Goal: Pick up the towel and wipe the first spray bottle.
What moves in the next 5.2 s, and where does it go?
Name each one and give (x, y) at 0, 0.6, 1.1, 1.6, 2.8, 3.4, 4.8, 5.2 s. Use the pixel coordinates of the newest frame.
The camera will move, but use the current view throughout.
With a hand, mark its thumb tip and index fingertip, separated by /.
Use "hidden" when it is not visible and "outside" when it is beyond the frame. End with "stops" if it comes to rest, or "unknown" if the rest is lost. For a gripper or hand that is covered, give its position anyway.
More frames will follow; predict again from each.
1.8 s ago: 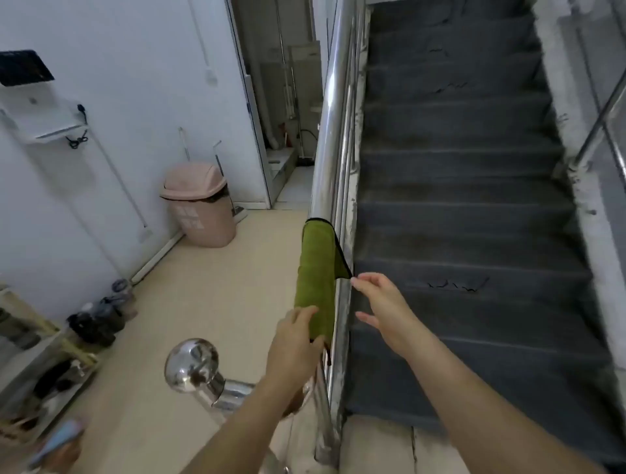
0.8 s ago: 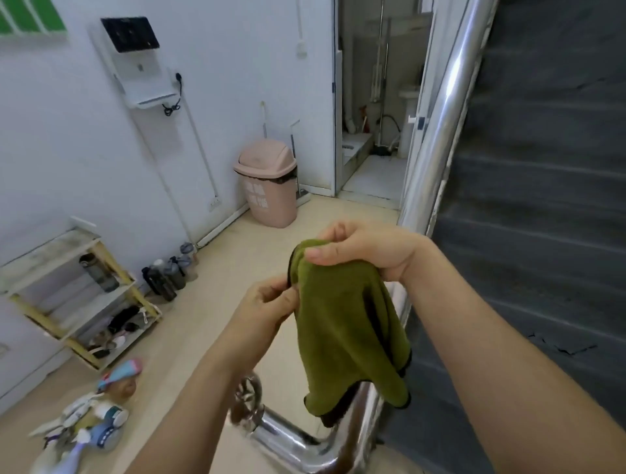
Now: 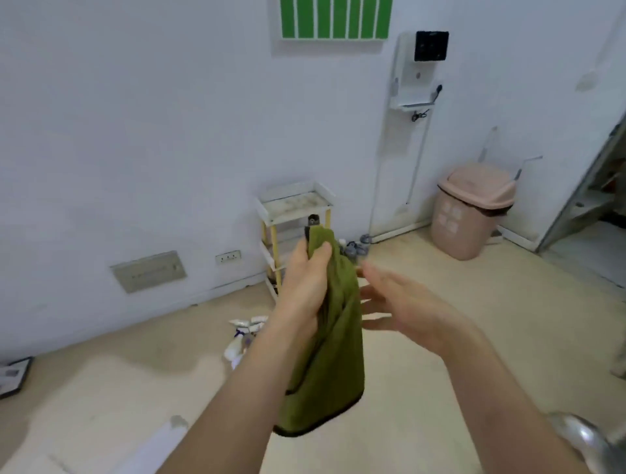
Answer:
green and black towel: (328, 337) (255, 248) (231, 236) (200, 267) (213, 320) (204, 336) (228, 367) (241, 376)
left hand: (326, 243)/(334, 237) (221, 230)/(224, 221) (229, 210)/(236, 206) (196, 260)/(196, 260) (199, 301)/(197, 301) (198, 304)/(198, 306) (234, 354)/(230, 362) (232, 361)/(233, 360)
right hand: (353, 268)/(335, 275) (256, 215)/(258, 220) (250, 233)/(247, 228) (202, 264)/(206, 261) (223, 317)/(224, 322) (229, 315)/(229, 318) (241, 344)/(234, 343) (257, 365)/(254, 365)

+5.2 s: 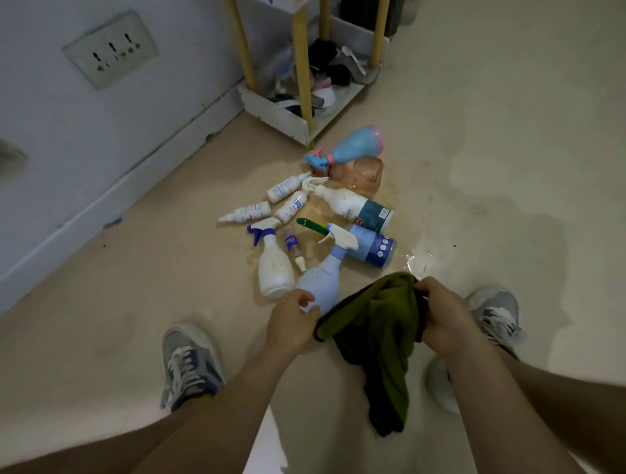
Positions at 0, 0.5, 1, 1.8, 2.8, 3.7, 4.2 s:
green and black towel: (384, 337) (376, 323) (370, 331) (398, 211) (258, 132) (296, 200) (339, 240)
pale blue spray bottle with white trigger: (324, 277) (331, 275) (343, 234) hidden hidden hidden outside
left hand: (315, 305)/(315, 300) (346, 257)/(335, 244) (344, 195)/(329, 209) unknown
right hand: (409, 291)/(403, 293) (384, 297)/(381, 275) (356, 265)/(391, 209) outside outside unknown

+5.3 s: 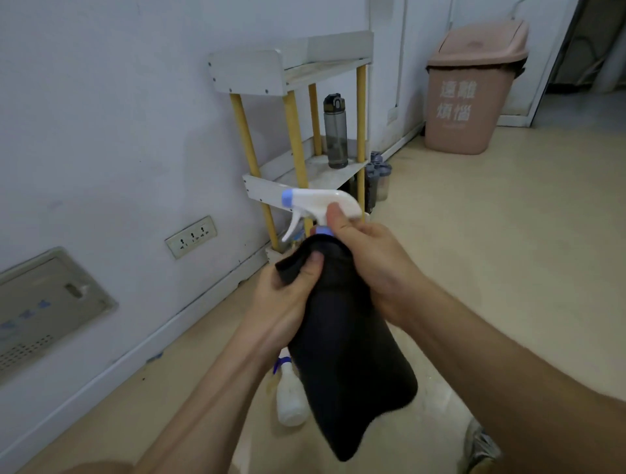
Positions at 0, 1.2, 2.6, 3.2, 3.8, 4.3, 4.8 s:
green and black towel: (344, 347) (309, 339) (305, 315) (313, 271) (312, 311) (308, 340) (342, 334)
pale blue spray bottle with white trigger: (331, 259) (280, 254) (299, 223) (293, 198) (294, 230) (322, 254) (337, 244)
left hand: (322, 253)/(331, 247) (297, 234)/(282, 221) (305, 242)/(283, 235) (254, 236)/(264, 240) (310, 248)/(299, 236) (304, 230)/(315, 209) (360, 267)/(348, 216)
right hand: (336, 203)/(315, 230) (302, 232)/(315, 225) (314, 236)/(304, 244) (334, 225)/(321, 233) (317, 230)/(319, 224) (308, 235)/(295, 229) (324, 228)/(314, 231)

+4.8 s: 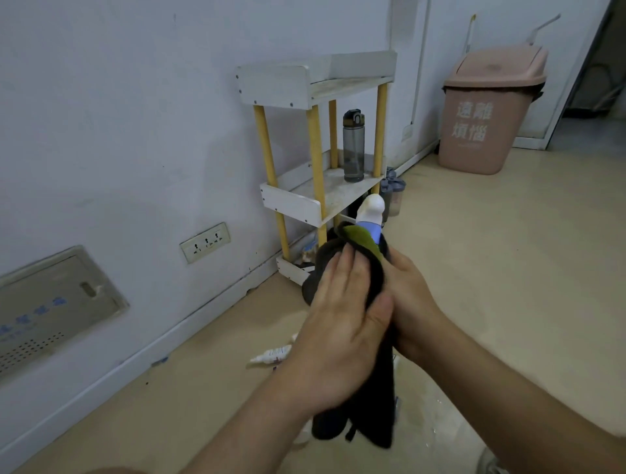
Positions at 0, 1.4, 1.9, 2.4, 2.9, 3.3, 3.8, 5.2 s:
green and black towel: (367, 352) (283, 386) (286, 388) (288, 372) (285, 361) (284, 356) (385, 350) (369, 334)
pale blue spray bottle with white trigger: (365, 259) (342, 374) (344, 404) (344, 396) (345, 366) (339, 345) (364, 314) (373, 260)
left hand: (390, 284)/(377, 232) (287, 206)/(301, 255) (276, 221)/(276, 255) (290, 219)/(321, 278) (272, 217)/(290, 248) (228, 235)/(248, 245) (362, 272)/(382, 223) (369, 263)/(344, 238)
right hand: (352, 242)/(340, 245) (308, 297)/(291, 308) (287, 332)/(273, 332) (296, 313)/(276, 289) (307, 275)/(296, 297) (316, 270)/(305, 291) (356, 230)/(333, 250) (402, 204)/(379, 227)

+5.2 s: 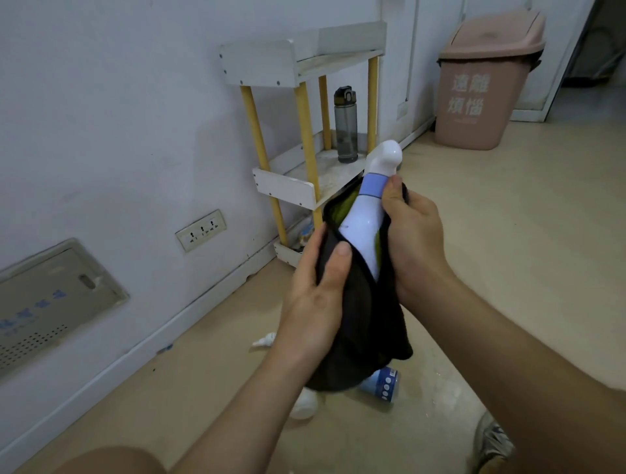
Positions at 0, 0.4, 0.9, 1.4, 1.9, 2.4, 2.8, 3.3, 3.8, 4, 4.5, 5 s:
green and black towel: (360, 308) (340, 338) (345, 305) (331, 318) (340, 332) (335, 319) (338, 309) (337, 340) (314, 370) (273, 336) (330, 340) (290, 327)
pale blue spray bottle with white trigger: (362, 235) (347, 240) (338, 224) (346, 226) (347, 222) (329, 211) (350, 222) (340, 239) (336, 252) (330, 268) (351, 259) (363, 229)
left hand: (356, 236)/(333, 214) (308, 218)/(325, 248) (307, 213)/(309, 229) (360, 249)/(324, 208) (346, 235)/(334, 213) (305, 212)/(288, 204) (293, 236)/(305, 238) (330, 225)/(345, 244) (283, 245)/(270, 267) (286, 234)/(280, 261) (345, 255)/(343, 233) (372, 257)/(359, 217)
right hand: (390, 177)/(367, 201) (366, 187)/(344, 208) (354, 196)/(332, 227) (362, 209)/(341, 232) (351, 198)/(335, 210) (358, 194)/(336, 219) (349, 179)/(338, 194) (326, 205)/(322, 236) (321, 188)/(325, 225) (312, 203)/(318, 236) (343, 196)/(328, 218) (363, 192)/(344, 209)

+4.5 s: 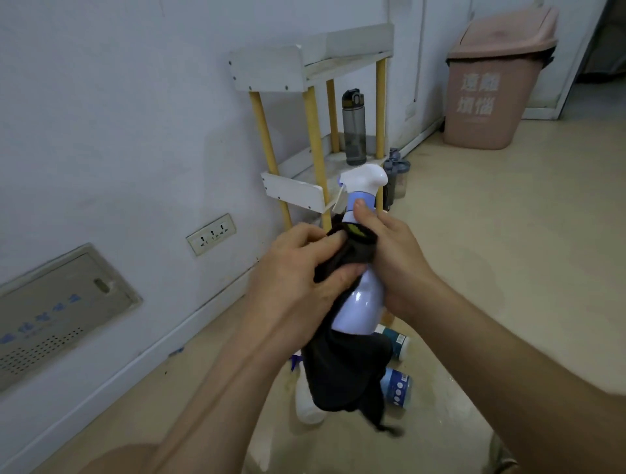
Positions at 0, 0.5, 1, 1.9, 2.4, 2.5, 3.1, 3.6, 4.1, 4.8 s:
green and black towel: (342, 347) (302, 333) (330, 355) (304, 338) (297, 342) (298, 332) (278, 367) (326, 343) (329, 373) (357, 346)
pale blue spray bottle with white trigger: (362, 264) (374, 233) (362, 276) (365, 348) (371, 354) (368, 338) (370, 315) (395, 317) (371, 309) (414, 259)
left hand: (356, 260)/(354, 238) (385, 263)/(371, 222) (336, 208)/(322, 155) (282, 199)/(289, 236) (283, 204)/(306, 240) (268, 200)/(290, 220) (283, 234)/(292, 246) (322, 273)/(312, 290) (342, 267)/(336, 272) (332, 307)/(338, 303)
right hand: (354, 200)/(339, 222) (373, 196)/(355, 214) (339, 228)/(319, 221) (301, 280)/(310, 310) (301, 294)/(341, 311) (299, 297)/(342, 302) (314, 319)/(324, 302) (330, 275)/(340, 276) (325, 290)/(332, 277) (375, 247)/(390, 246)

